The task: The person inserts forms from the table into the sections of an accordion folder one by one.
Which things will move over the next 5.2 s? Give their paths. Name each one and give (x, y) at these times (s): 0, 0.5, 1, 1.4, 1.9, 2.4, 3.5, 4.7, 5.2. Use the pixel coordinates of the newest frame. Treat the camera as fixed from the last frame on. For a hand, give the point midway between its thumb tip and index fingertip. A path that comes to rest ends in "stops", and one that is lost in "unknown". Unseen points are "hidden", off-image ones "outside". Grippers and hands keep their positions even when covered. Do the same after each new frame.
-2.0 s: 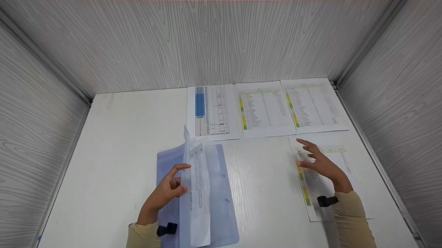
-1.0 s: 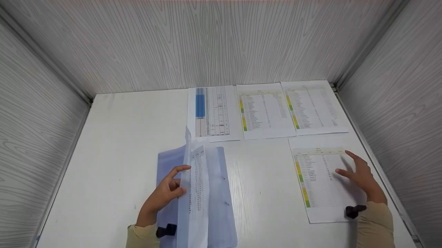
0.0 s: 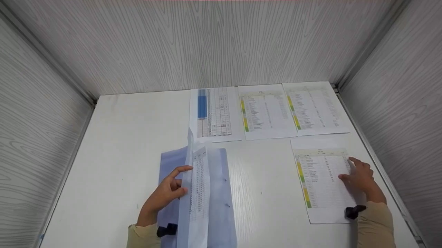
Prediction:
printed form with yellow-green stripe and short list: (327, 178) (326, 180) (325, 180) (328, 173) (323, 163) (305, 155) (260, 150) (245, 158) (242, 170)
right hand: (340, 163) (340, 163) (342, 161) (346, 155) (339, 142) (322, 133) (274, 124) (261, 134) (257, 145)

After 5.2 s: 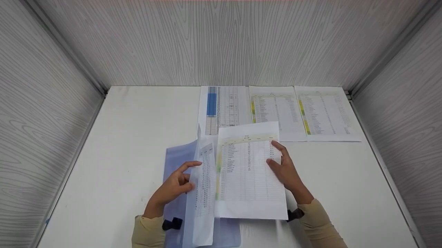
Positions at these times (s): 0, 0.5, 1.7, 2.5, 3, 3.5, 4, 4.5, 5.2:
printed form with yellow-green stripe and short list: (249, 172) (244, 184) (235, 187) (229, 190) (229, 191) (228, 188) (231, 189) (228, 189) (224, 192)
right hand: (266, 147) (261, 157) (247, 160) (243, 163) (242, 168) (238, 166) (243, 169) (237, 169) (226, 172)

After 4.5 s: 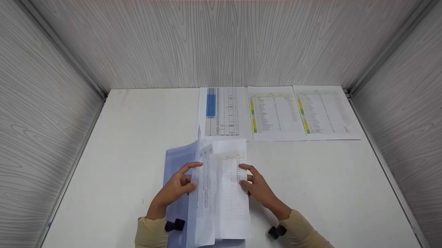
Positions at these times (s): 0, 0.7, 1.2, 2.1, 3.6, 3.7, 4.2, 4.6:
printed form with yellow-green stripe and short list: (228, 189) (224, 192) (222, 192) (220, 191) (222, 191) (222, 191) (219, 192) (218, 192)
right hand: (237, 169) (226, 172) (222, 173) (218, 173) (223, 173) (222, 173) (219, 174) (218, 175)

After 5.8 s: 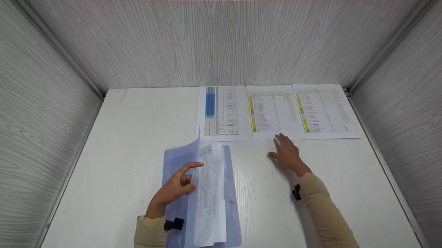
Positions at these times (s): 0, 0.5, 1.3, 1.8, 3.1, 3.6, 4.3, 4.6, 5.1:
printed form with yellow-green stripe and long list: (275, 112) (275, 113) (277, 122) (279, 133) (280, 137) (280, 139) (279, 142) (279, 144) (283, 149)
right hand: (269, 141) (270, 143) (272, 154) (275, 168) (289, 147) (292, 147) (295, 147) (296, 147) (302, 149)

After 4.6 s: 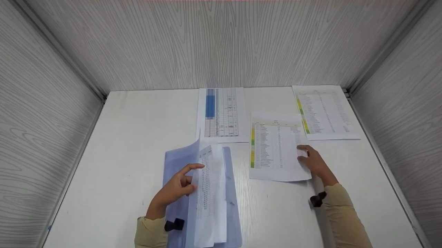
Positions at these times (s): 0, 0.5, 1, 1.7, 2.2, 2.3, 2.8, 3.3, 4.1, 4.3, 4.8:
printed form with yellow-green stripe and long list: (279, 145) (283, 150) (287, 151) (278, 151) (274, 148) (273, 148) (264, 152) (255, 157) (249, 174) (248, 178) (248, 190)
right hand: (295, 148) (302, 150) (308, 150) (300, 149) (296, 147) (295, 147) (284, 151) (275, 154) (269, 168) (268, 173) (267, 183)

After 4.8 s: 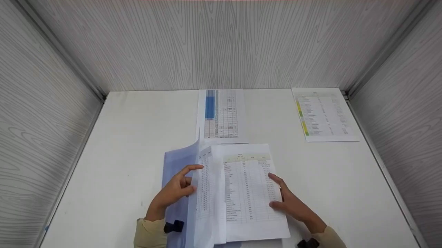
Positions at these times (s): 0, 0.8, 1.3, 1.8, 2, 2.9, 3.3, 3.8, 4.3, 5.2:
printed form with yellow-green stripe and long list: (247, 192) (238, 193) (237, 192) (236, 192) (234, 193) (230, 194) (229, 194) (225, 194) stops
right hand: (265, 184) (251, 185) (243, 184) (249, 178) (247, 180) (235, 182) (231, 182) (226, 186) (227, 185) (240, 156)

